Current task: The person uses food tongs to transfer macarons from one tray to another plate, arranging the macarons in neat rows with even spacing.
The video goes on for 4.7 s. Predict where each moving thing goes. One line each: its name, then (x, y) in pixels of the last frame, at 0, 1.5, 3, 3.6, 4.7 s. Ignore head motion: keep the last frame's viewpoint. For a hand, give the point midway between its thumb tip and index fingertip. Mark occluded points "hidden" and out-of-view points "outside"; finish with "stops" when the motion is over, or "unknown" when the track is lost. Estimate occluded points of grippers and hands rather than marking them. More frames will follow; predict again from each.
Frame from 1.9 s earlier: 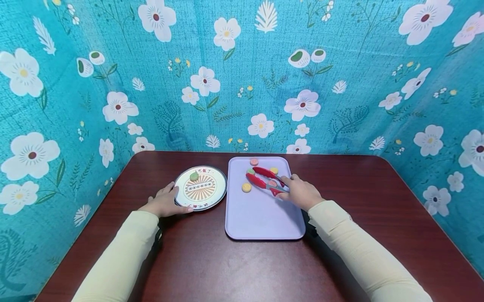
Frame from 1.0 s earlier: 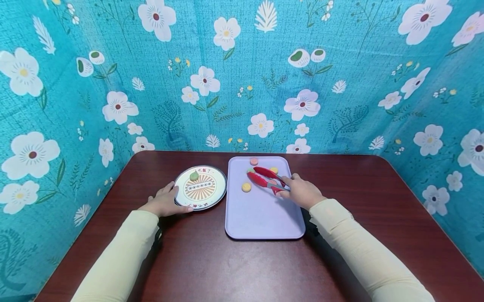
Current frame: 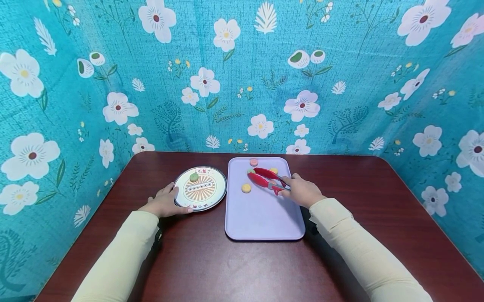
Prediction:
red-tipped metal food tongs: (271, 180) (271, 177) (263, 175) (258, 174) (252, 175)
green macaron: (250, 171) (250, 167) (241, 165) (236, 164) (229, 167)
right hand: (285, 187) (287, 183) (279, 182) (272, 181) (265, 182)

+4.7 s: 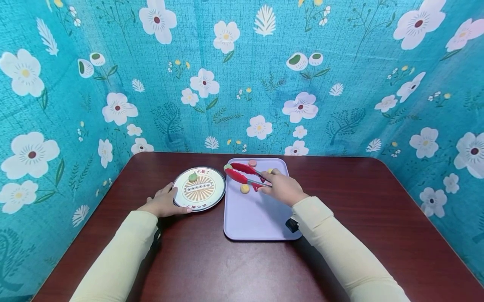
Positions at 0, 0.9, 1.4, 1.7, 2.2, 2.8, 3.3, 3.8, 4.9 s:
red-tipped metal food tongs: (250, 175) (245, 177) (243, 177) (241, 177) (238, 179) (236, 181) (233, 181) (231, 181) (229, 180)
green macaron: (228, 167) (223, 168) (220, 169) (218, 170) (216, 171) (214, 173) (212, 173) stops
right hand: (263, 182) (258, 182) (256, 183) (253, 183) (250, 183) (247, 186) (245, 186) (243, 185) (240, 184)

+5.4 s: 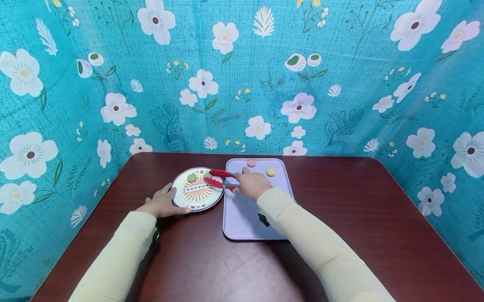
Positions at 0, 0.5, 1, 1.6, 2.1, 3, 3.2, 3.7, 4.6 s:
red-tipped metal food tongs: (227, 180) (226, 180) (226, 180) (228, 180) (235, 179) (255, 179) (260, 181) (266, 183) (266, 182)
green macaron: (207, 176) (207, 176) (207, 176) (208, 176) (213, 173) (234, 170) (238, 172) (239, 179) (239, 179)
right hand: (239, 186) (238, 186) (238, 185) (240, 185) (247, 184) (271, 187) (274, 189) (281, 192) (280, 191)

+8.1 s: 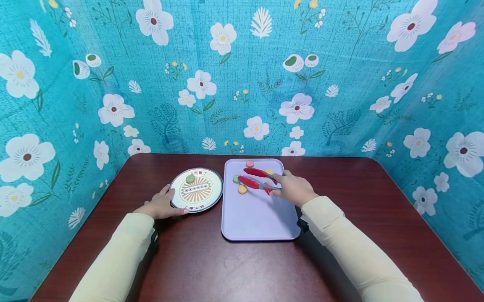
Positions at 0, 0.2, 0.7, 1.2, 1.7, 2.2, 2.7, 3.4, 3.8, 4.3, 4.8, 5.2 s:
red-tipped metal food tongs: (262, 180) (262, 180) (261, 180) (260, 179) (259, 179) (258, 178) (257, 178) (257, 178) (257, 177) (256, 174) (252, 172) (247, 172)
green macaron: (237, 179) (237, 179) (237, 179) (237, 179) (237, 179) (237, 179) (238, 177) (238, 177) (237, 176) (236, 171) (231, 169) (225, 168)
right hand: (276, 187) (275, 186) (274, 186) (273, 185) (272, 185) (271, 183) (270, 183) (270, 184) (270, 182) (270, 180) (266, 178) (261, 178)

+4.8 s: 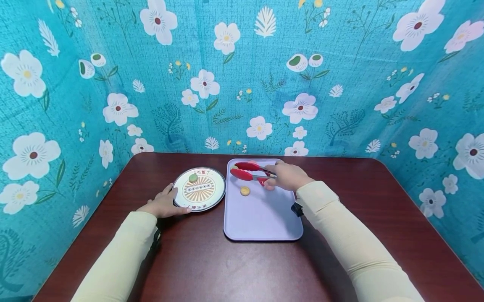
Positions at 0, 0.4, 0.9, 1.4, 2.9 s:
red-tipped metal food tongs: (255, 172) (250, 172) (245, 173) (240, 173) (230, 179)
green macaron: (234, 169) (228, 168) (223, 169) (218, 169) (209, 175)
right hand: (269, 178) (263, 178) (257, 177) (253, 178) (241, 183)

